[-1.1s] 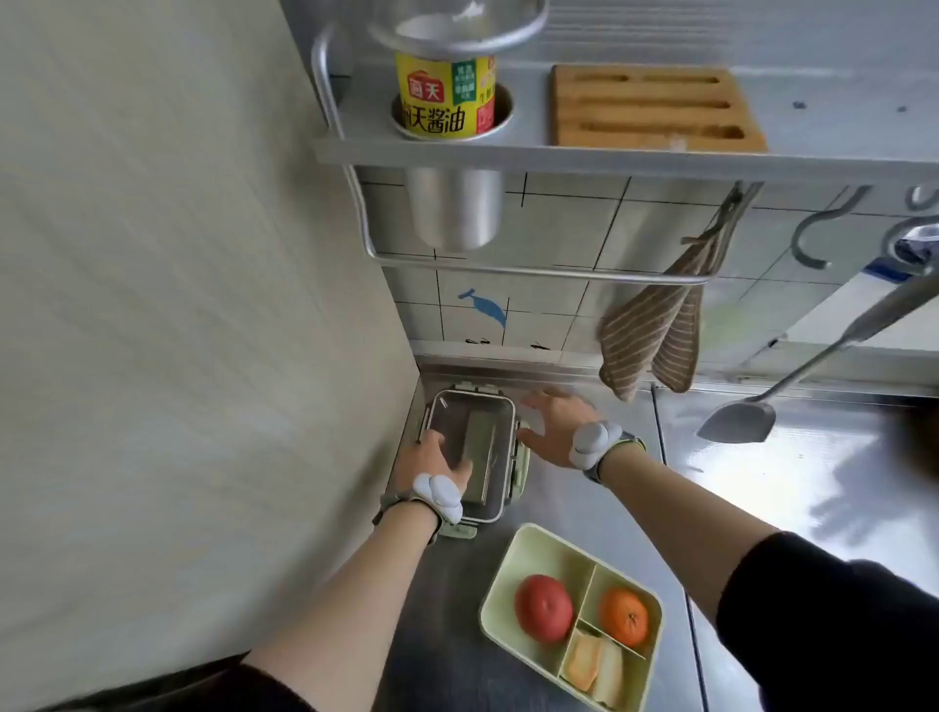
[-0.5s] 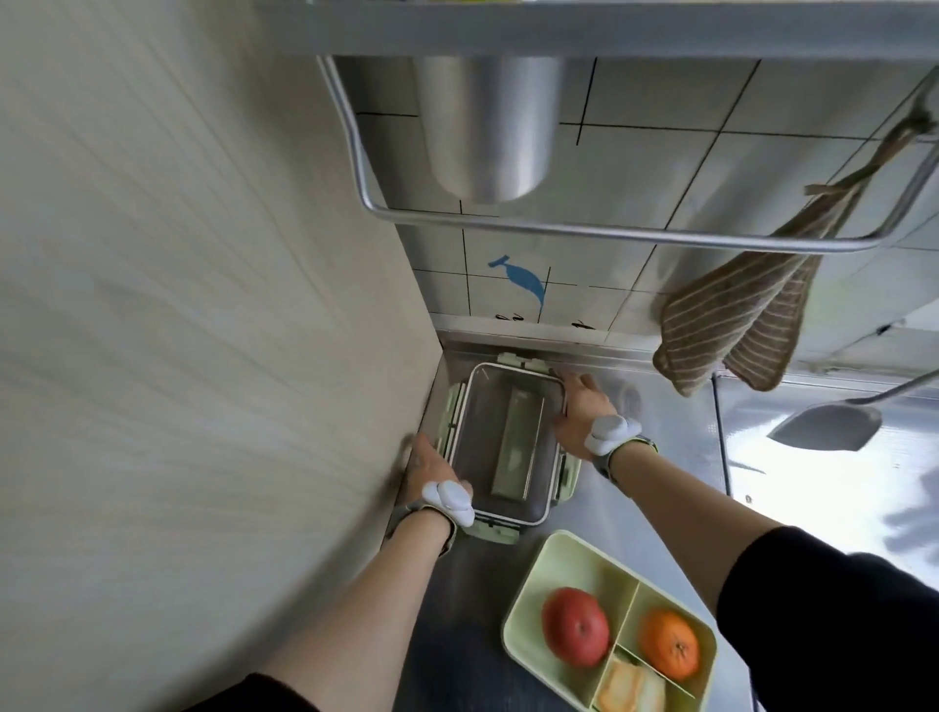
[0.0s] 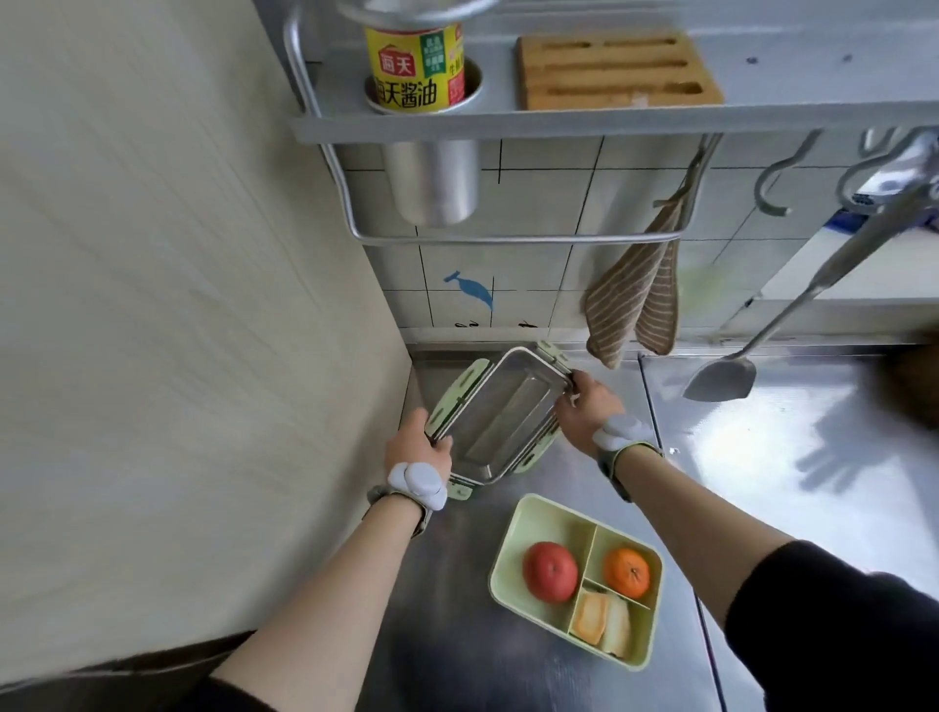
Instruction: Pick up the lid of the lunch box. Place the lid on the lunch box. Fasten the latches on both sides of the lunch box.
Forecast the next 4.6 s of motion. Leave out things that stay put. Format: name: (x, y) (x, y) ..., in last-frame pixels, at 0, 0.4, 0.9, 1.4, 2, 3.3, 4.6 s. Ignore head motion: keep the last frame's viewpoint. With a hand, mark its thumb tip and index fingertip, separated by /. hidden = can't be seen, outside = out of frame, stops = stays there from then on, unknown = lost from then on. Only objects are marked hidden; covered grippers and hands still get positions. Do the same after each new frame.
clear lunch box lid with green latches: (499, 417) (538, 455) (596, 515) (605, 546) (580, 576) stops
left hand: (440, 438)/(430, 436) (460, 478)/(466, 475) (490, 531)/(537, 509) (535, 488)/(533, 502) (510, 521)/(492, 530) (505, 515)/(500, 517) (504, 558)/(497, 574)
right hand: (562, 395)/(563, 386) (641, 436)/(604, 449) (674, 530)/(662, 521) (701, 583)/(672, 558) (666, 577)/(666, 586) (667, 585)/(660, 587) (577, 510)/(581, 498)

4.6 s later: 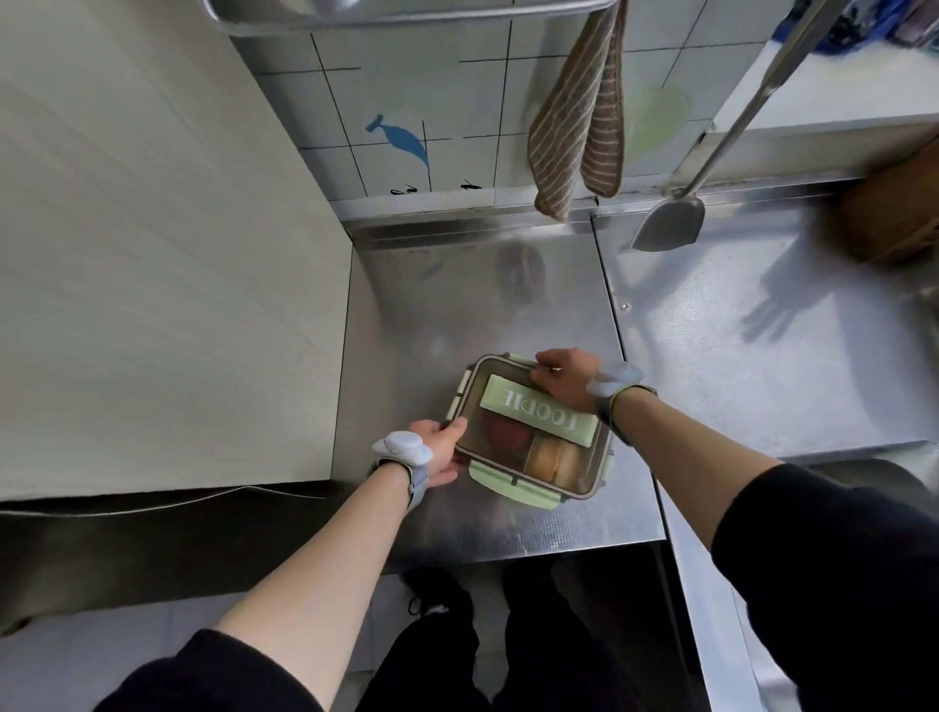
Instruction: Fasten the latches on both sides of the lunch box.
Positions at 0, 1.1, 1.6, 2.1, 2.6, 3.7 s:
clear lunch box lid with green latches: (531, 427) (521, 415) (522, 416) (521, 414) (520, 408) (504, 354)
green lunch box with fruit and bread: (528, 436) (519, 419) (519, 419) (517, 417) (516, 411) (504, 352)
left hand: (464, 420)/(459, 436) (462, 389)/(449, 386) (454, 392)/(461, 412) (468, 388)/(459, 402) (475, 412)/(464, 432) (497, 373)/(419, 330)
right hand: (532, 368)/(537, 360) (574, 383)/(570, 392) (575, 383)/(568, 393) (572, 376)/(573, 375) (518, 354)/(542, 324) (512, 369)/(565, 341)

